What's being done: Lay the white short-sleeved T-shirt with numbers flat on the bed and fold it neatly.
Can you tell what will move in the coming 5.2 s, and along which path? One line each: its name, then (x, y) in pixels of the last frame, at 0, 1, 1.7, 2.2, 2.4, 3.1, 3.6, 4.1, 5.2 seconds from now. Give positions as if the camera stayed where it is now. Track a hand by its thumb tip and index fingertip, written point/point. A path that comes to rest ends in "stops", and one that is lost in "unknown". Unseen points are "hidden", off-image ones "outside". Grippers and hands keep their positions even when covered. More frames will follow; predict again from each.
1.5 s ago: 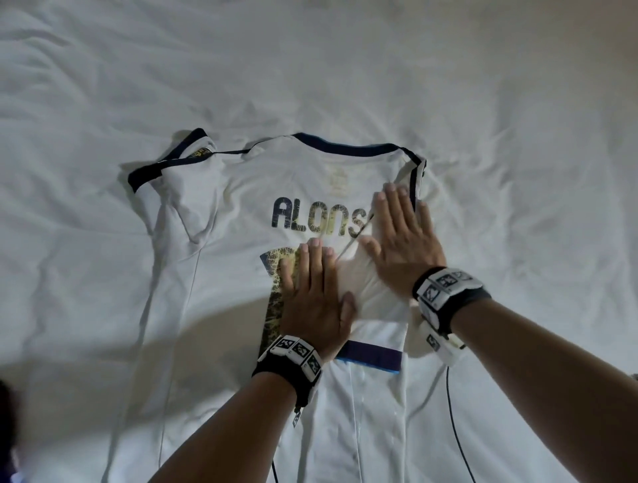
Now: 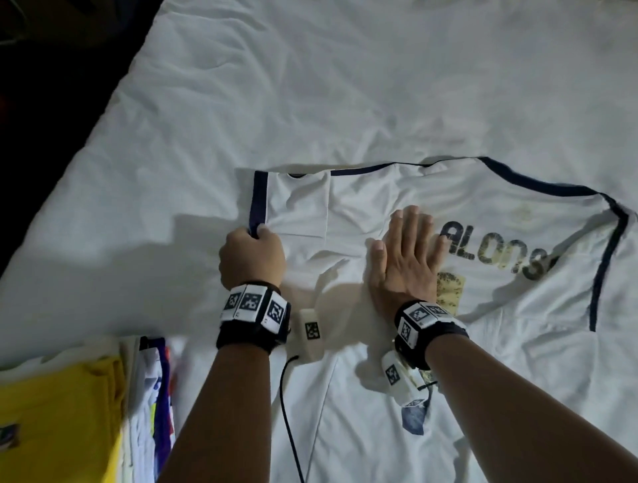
white numbered T-shirt with navy trim: (459, 334) (450, 329) (458, 321) (449, 340) (446, 357) (431, 384) (438, 342) (439, 335) (475, 420)
left hand: (259, 224)/(260, 236) (270, 170)/(252, 163) (371, 206)/(381, 172) (322, 323)/(302, 284) (383, 413)/(373, 355) (298, 458)/(277, 402) (347, 297)/(320, 293) (340, 290)/(320, 285) outside/(421, 466)
right hand: (381, 245)/(402, 213) (374, 195)/(397, 159) (407, 257)/(429, 220) (406, 255)/(427, 220) (399, 291)/(409, 252) (385, 367)/(396, 325) (381, 231)/(385, 213) (375, 179)/(382, 175) (453, 377)/(474, 352)

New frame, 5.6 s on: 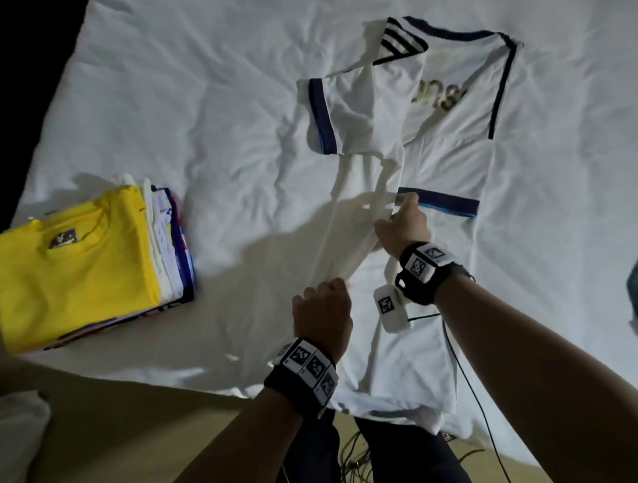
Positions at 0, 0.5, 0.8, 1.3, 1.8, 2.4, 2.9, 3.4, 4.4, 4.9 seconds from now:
white numbered T-shirt with navy trim: (399, 219) (405, 222) (406, 219) (405, 222) (405, 221) (408, 218) (406, 208) (414, 180) (421, 179) (421, 174)
left hand: (335, 332)/(331, 310) (350, 312)/(351, 306) (346, 305)/(332, 283) (329, 297)/(319, 311) (335, 317)/(315, 317) (341, 264)/(339, 236) (368, 216)/(362, 202) (339, 95)/(339, 71) (383, 138)/(383, 150) (397, 117)/(381, 118)
right hand: (384, 220)/(395, 206) (393, 244)/(414, 227) (370, 280)/(382, 289) (368, 306)/(376, 316) (391, 334)/(406, 335) (407, 233)/(416, 222) (430, 188)/(440, 179) (357, 157)/(353, 142) (449, 143)/(461, 143) (432, 167)/(457, 145)

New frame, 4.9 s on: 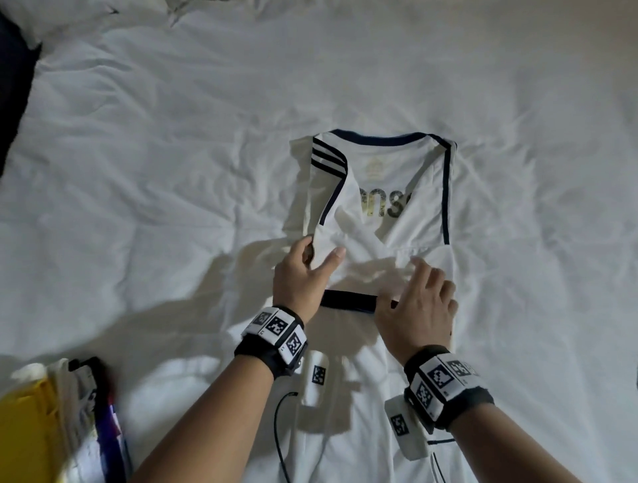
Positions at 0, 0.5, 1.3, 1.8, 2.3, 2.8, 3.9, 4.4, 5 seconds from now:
white numbered T-shirt with navy trim: (377, 304) (376, 303) (377, 296) (376, 302) (376, 308) (379, 348) (384, 343) (375, 273) (377, 258)
left hand: (337, 248)/(323, 243) (306, 263)/(298, 281) (310, 178)/(303, 191) (302, 265)/(295, 273) (325, 276)/(301, 241) (316, 364)/(311, 336) (338, 465)/(318, 465) (319, 294)/(305, 272) (312, 233)/(305, 220)
right hand: (387, 292)/(410, 262) (353, 293)/(367, 256) (354, 297)/(364, 261) (352, 296)/(361, 260) (403, 302)/(416, 266) (415, 401)/(406, 367) (428, 461)/(423, 460) (419, 289)/(435, 304) (440, 230)/(442, 246)

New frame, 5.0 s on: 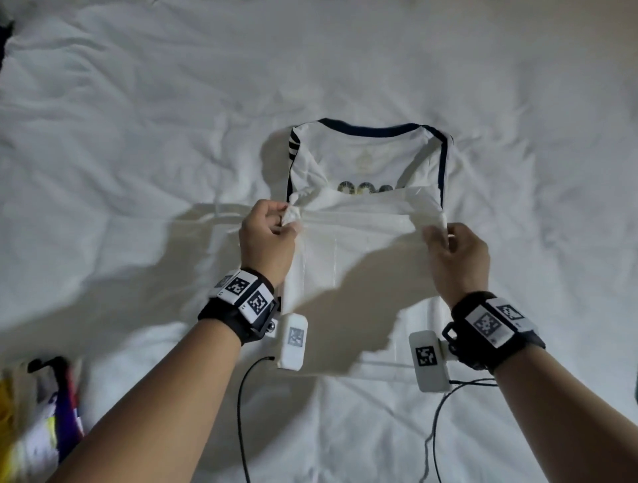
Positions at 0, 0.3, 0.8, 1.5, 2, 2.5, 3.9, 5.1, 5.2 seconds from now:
white numbered T-shirt with navy trim: (364, 254) (363, 251) (365, 251) (365, 244) (365, 249) (365, 257) (363, 314) stops
left hand: (296, 226)/(288, 211) (291, 272)/(280, 290) (295, 292)/(281, 275) (350, 323)/(341, 277) (319, 374)/(304, 314) (291, 367)/(305, 337) (295, 258)/(293, 265) (306, 291)/(295, 254) (311, 300)/(289, 261)
right hand: (432, 225)/(434, 243) (428, 273)/(431, 296) (414, 295)/(440, 271) (371, 330)/(385, 286) (381, 387)/(407, 326) (420, 386)/(404, 346) (426, 264)/(432, 274) (402, 298)/(429, 267) (405, 310)/(437, 277)

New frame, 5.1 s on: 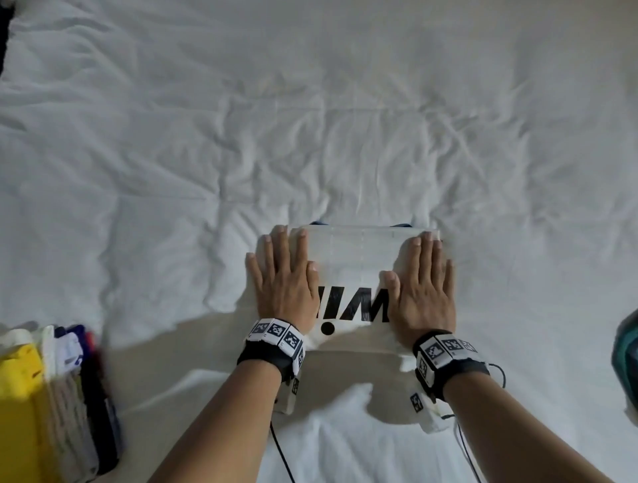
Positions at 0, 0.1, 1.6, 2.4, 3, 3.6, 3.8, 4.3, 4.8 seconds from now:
white numbered T-shirt with navy trim: (359, 286) (362, 287) (475, 237) (321, 241) (322, 235) (318, 231) (317, 233) (317, 233) (314, 243)
left hand: (307, 265)/(296, 231) (311, 273)/(290, 237) (465, 224)/(452, 234) (252, 238)/(248, 246) (280, 235)/(252, 213) (250, 206)/(239, 194) (303, 253)/(286, 215) (264, 248)/(240, 218) (263, 231)/(265, 220)
right hand: (396, 271)/(423, 242) (398, 282)/(430, 252) (449, 275)/(466, 262) (264, 296)/(256, 273) (359, 232)/(378, 193) (405, 191)/(419, 182) (334, 250)/(356, 215) (360, 254)/(388, 222) (373, 231)/(376, 213)

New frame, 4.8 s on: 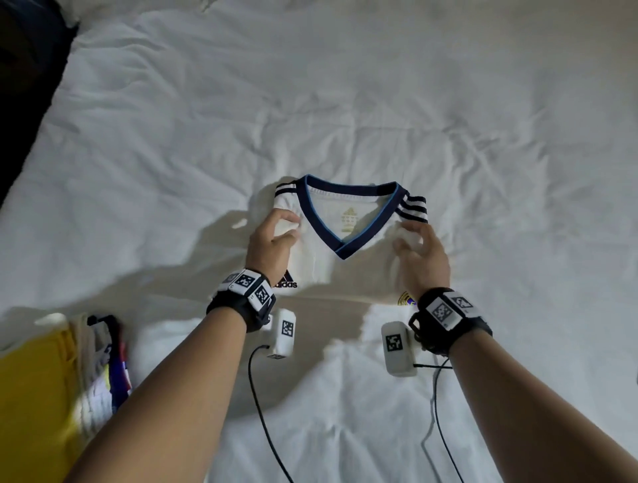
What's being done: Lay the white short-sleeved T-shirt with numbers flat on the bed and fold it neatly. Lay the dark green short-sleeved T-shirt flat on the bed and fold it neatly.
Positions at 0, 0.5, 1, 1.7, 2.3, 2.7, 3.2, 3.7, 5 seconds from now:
white numbered T-shirt with navy trim: (349, 244) (173, 377) outside outside outside outside outside hidden hidden
left hand: (295, 235)/(298, 224) (123, 322)/(129, 305) outside outside outside outside outside/(67, 437) outside unknown
right hand: (400, 240)/(403, 223) (290, 298)/(287, 261) outside outside (5, 456)/(26, 393) (3, 464)/(28, 398) outside/(111, 458) outside unknown

